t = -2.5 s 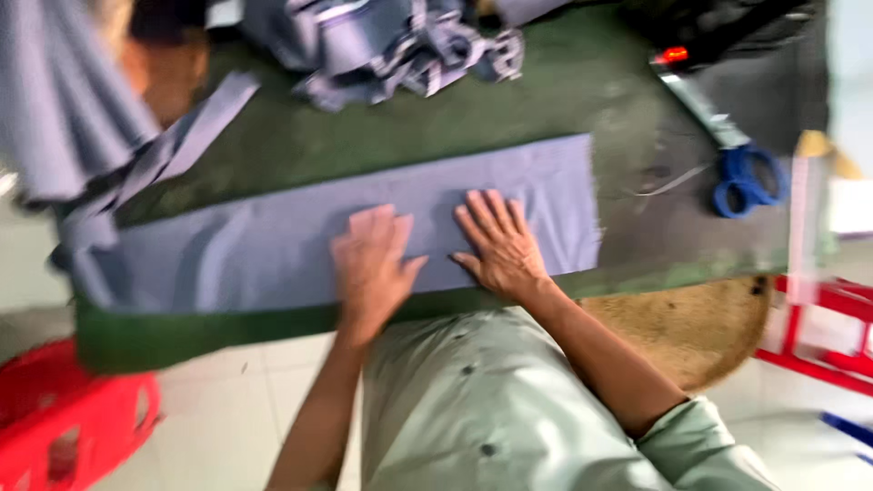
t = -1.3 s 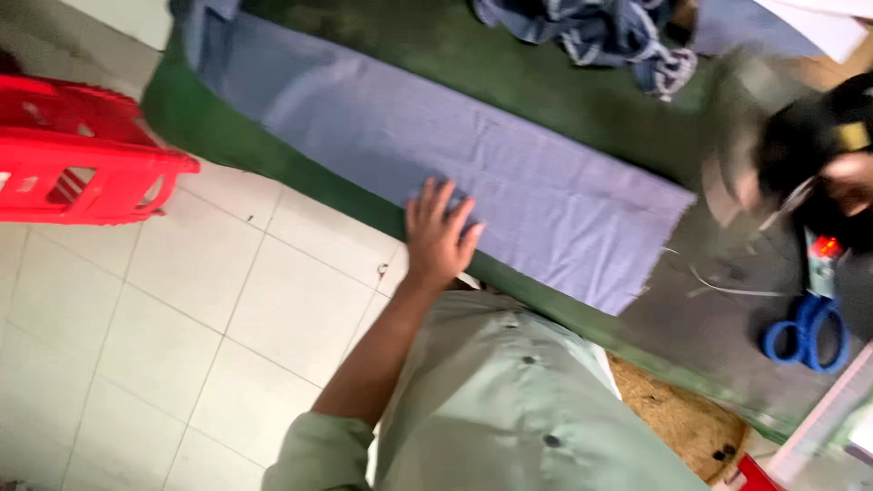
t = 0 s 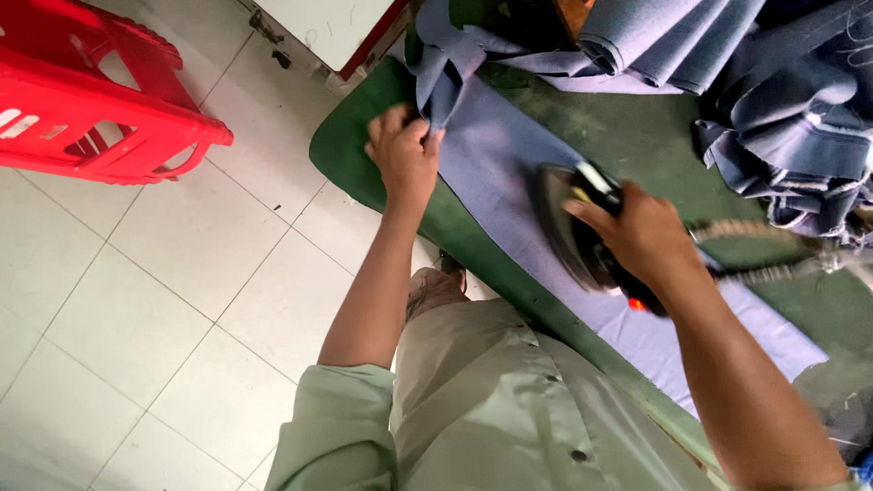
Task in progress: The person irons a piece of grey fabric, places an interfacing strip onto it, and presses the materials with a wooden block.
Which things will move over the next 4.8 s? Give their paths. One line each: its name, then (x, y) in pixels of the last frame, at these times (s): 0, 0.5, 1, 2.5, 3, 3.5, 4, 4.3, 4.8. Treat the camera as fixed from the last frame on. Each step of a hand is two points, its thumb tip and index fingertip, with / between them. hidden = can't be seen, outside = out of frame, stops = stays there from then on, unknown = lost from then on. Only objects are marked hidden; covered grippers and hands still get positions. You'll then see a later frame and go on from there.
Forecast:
steam iron with black handle: (600, 235) (562, 234) (591, 269) outside outside outside outside outside (826, 471)
left hand: (439, 133)/(429, 140) (416, 151)/(402, 137) (544, 314)/(544, 308) (673, 444)/(668, 431) (740, 473)/(745, 458) (804, 481)/(816, 454) outside (775, 477)/(769, 450) (638, 415)/(639, 407)
right hand: (569, 203)/(613, 214) (495, 222)/(536, 221) (522, 246)/(565, 228) (755, 456)/(771, 439) (731, 435)/(745, 421) (790, 392)/(806, 391) (761, 452)/(768, 433) (727, 439)/(742, 427) (740, 412)/(757, 398)

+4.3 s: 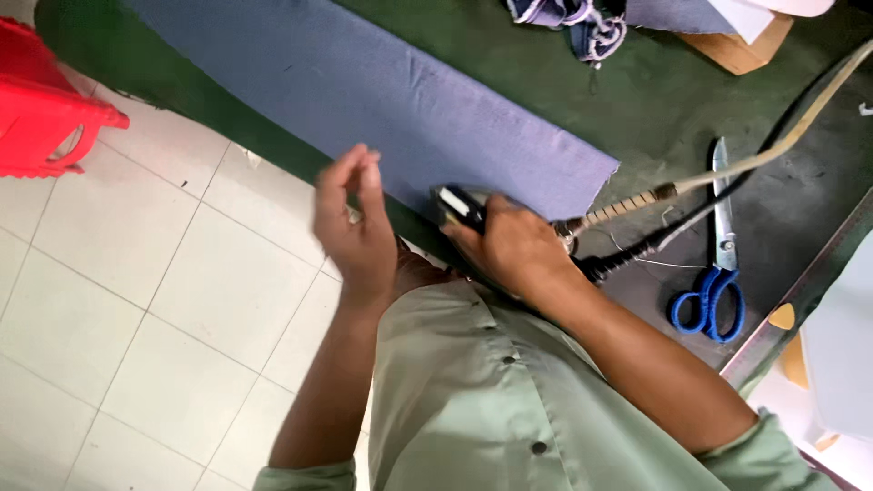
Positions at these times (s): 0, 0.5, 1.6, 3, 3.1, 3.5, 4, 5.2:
steam iron with black handle: (502, 240) (518, 219) (338, 83) (240, 73) (258, 86) (209, 58) (353, 154) (502, 229)
left hand: (373, 185)/(366, 159) (394, 238)/(387, 225) (257, 78)/(233, 45) (177, 34)/outside (199, 49)/(158, 2) (135, 14)/outside (209, 48)/(173, 1) (316, 115)/(278, 36)
right hand: (451, 226)/(493, 225) (474, 201)/(518, 198) (274, 54)/(343, 68) (166, 77)/(214, 65) (187, 92)/(252, 88) (131, 43)/(207, 48) (299, 144)/(354, 146) (458, 230)/(501, 229)

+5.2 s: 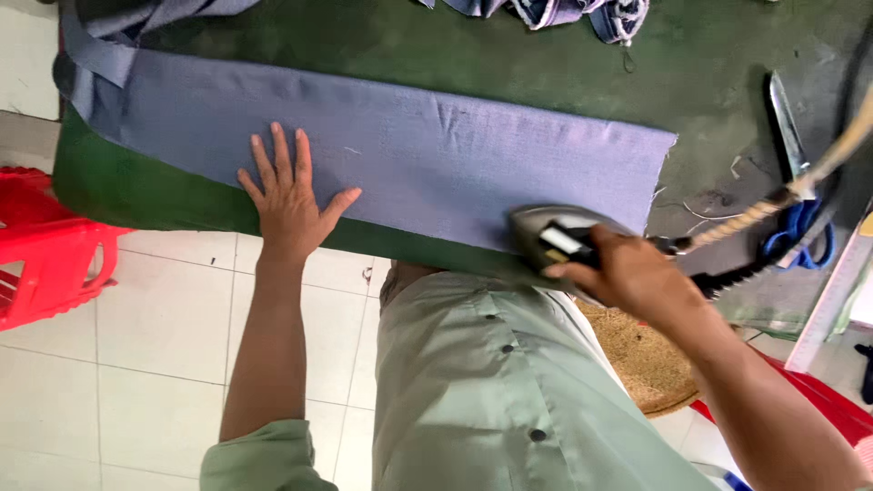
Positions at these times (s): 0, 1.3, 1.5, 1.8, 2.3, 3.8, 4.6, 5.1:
steam iron with black handle: (593, 254) (300, 142) (347, 195) (430, 177) (535, 183) (628, 266) (796, 158) (780, 179)
curved white interfacing strip: hidden hidden hidden hidden hidden outside (588, 84) (512, 186)
left hand: (360, 194)/(299, 132) (198, 168)/(189, 149) (213, 159)/(209, 141) (299, 165)/(295, 149) (420, 211)/(415, 183) outside unknown
right hand: (553, 271)/(587, 249) (196, 175)/(267, 150) (247, 227)/(298, 199) (346, 160)/(406, 155) (463, 209)/(496, 189) (574, 288)/(604, 263) (817, 165)/(833, 181) (757, 234)/(759, 236)

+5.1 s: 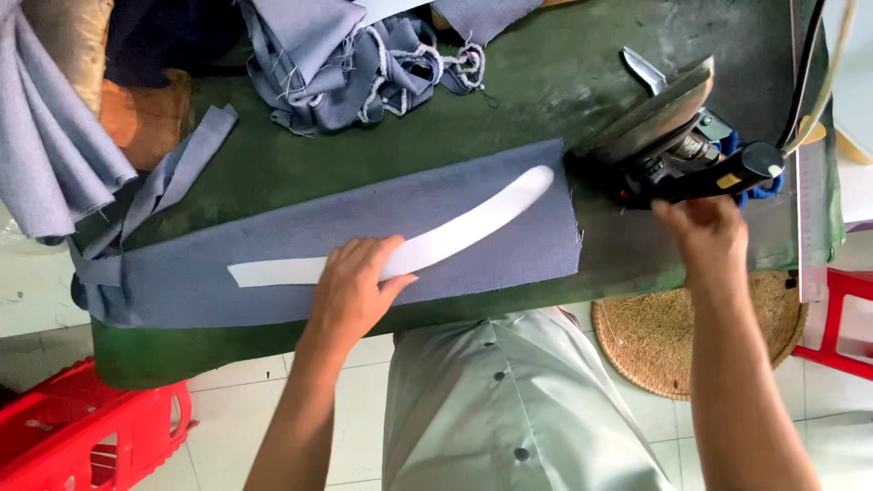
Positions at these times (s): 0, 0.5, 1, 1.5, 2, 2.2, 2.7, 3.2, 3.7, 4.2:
steam iron with black handle: (668, 143) (668, 143) (668, 143) (668, 143) (668, 143) (668, 143) (668, 143) (661, 136) (552, 269) (538, 263)
curved white interfacing strip: (406, 255) (432, 275) (406, 282) (397, 284) (401, 285) (403, 285) (389, 287) (383, 296) (373, 294) (364, 298)
left hand: (411, 280)/(399, 242) (418, 299)/(409, 271) (376, 296)/(360, 281) (372, 296)/(354, 283) (373, 297)/(356, 284) (370, 296)/(351, 285) (448, 303)/(449, 296) (458, 294)/(457, 299) (456, 291)/(449, 294) (430, 291)/(414, 289)
right hand: (655, 203)/(665, 202) (534, 226)/(534, 228) (545, 253)/(562, 259) (521, 273)/(530, 253) (497, 300)/(483, 282) (492, 296)/(478, 280) (497, 293)/(480, 280) (662, 184)/(676, 183) (532, 304)/(552, 267) (519, 293)/(539, 261)

